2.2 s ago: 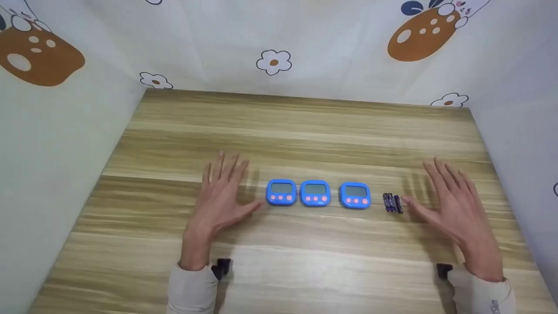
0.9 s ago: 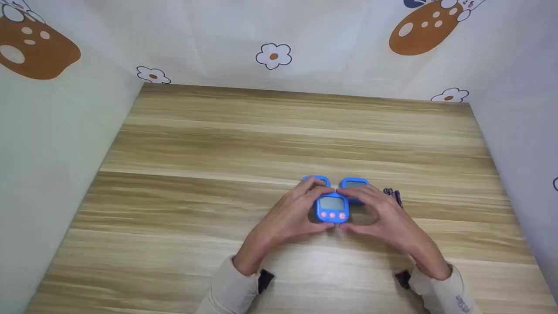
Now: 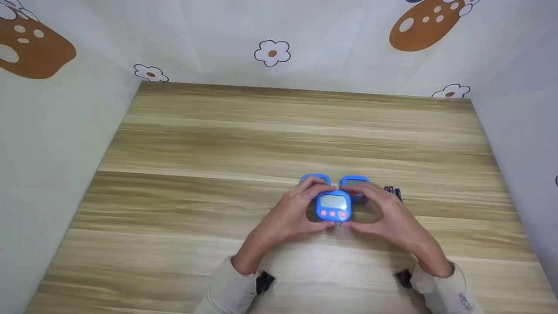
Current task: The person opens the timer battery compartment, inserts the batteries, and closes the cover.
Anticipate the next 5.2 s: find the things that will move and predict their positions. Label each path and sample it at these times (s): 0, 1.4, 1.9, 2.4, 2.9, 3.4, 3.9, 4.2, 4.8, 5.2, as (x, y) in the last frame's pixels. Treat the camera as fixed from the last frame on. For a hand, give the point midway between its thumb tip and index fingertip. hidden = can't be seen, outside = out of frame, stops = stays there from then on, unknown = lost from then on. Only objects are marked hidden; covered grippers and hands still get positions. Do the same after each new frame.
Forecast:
blue digital timer: (333, 206) (335, 204) (331, 205) (331, 205) (331, 205) (325, 212) (325, 212) (323, 211) (318, 196) (320, 199)
blue battery cover: hidden hidden hidden hidden hidden hidden (339, 208) (338, 207) (381, 190) (381, 194)
left hand: (332, 210) (331, 208) (329, 206) (330, 208) (330, 208) (329, 204) (331, 204) (329, 203) (321, 196) (323, 200)
right hand: (341, 210) (343, 206) (346, 205) (341, 209) (341, 209) (336, 216) (335, 216) (337, 215) (380, 197) (379, 200)

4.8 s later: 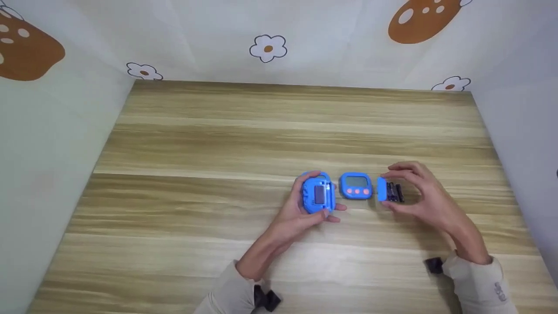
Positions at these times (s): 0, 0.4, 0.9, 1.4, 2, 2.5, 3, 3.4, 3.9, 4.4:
dark AAA battery: (389, 192) (389, 192) (389, 192) (389, 192) (388, 190) (375, 194) (357, 205) (332, 209) (330, 205) (328, 202)
right hand: (380, 194) (379, 196) (383, 193) (387, 195) (385, 195) (374, 198) (356, 207) (335, 212) (336, 205) (332, 203)

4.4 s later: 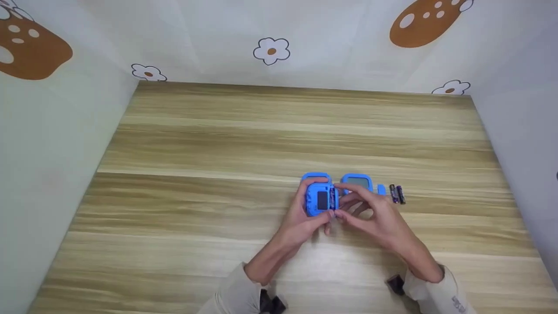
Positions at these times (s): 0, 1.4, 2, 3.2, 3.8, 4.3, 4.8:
blue battery cover: (381, 190) (382, 194) (382, 194) (349, 204) (336, 203) stops
right hand: (334, 202) (379, 197) (379, 198) (352, 206) (336, 208) stops

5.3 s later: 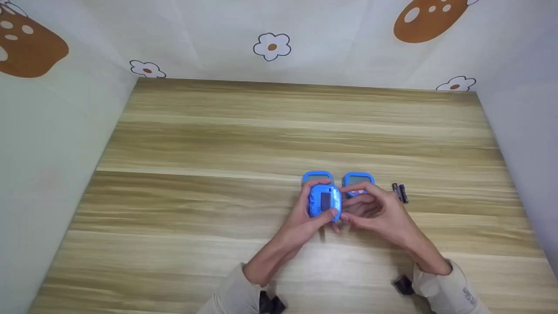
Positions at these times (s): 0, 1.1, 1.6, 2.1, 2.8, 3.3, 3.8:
blue digital timer: (325, 201) (332, 205) (336, 202) (342, 211) (330, 201) (273, 184) (272, 185)
left hand: (330, 197) (332, 204) (332, 207) (339, 214) (326, 205) (271, 188) (272, 186)
right hand: (340, 207) (345, 205) (343, 205) (338, 216) (338, 205) (280, 188) (283, 186)

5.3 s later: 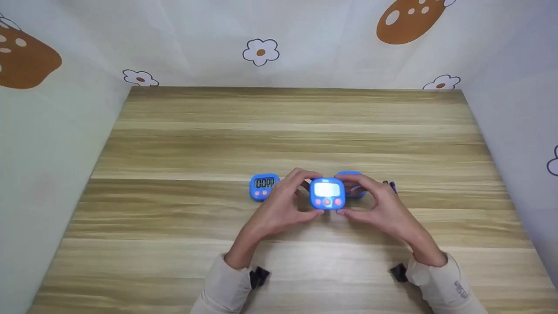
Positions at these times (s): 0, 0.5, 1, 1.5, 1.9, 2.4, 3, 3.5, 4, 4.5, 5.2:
blue digital timer: (327, 194) (327, 194) (321, 193) (325, 196) (328, 190) (325, 192) (318, 202) (319, 202) (319, 203) (319, 205) (321, 207)
right hand: (335, 197) (335, 198) (333, 200) (334, 201) (345, 191) (336, 197) (328, 207) (328, 206) (328, 207) (328, 209) (333, 212)

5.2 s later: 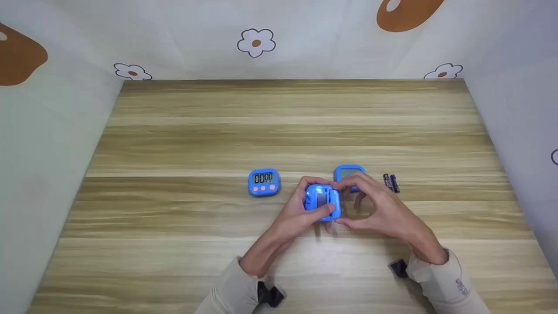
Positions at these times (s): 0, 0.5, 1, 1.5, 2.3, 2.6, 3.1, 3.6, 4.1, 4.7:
blue digital timer: (321, 202) (318, 199) (309, 185) (315, 187) (318, 189) (321, 191) stops
blue battery cover: (336, 204) (334, 201) (341, 210) (342, 215) stops
dark AAA battery: (387, 182) (387, 182) (387, 182) (387, 182) (386, 177) (351, 191) (332, 195) (332, 193) stops
left hand: (325, 196) (324, 195) (310, 185) (317, 190) (320, 192) (323, 193) (326, 196) (326, 193) stops
right hand: (333, 207) (332, 202) (338, 212) (379, 186) (382, 182) (351, 195) (335, 199) stops

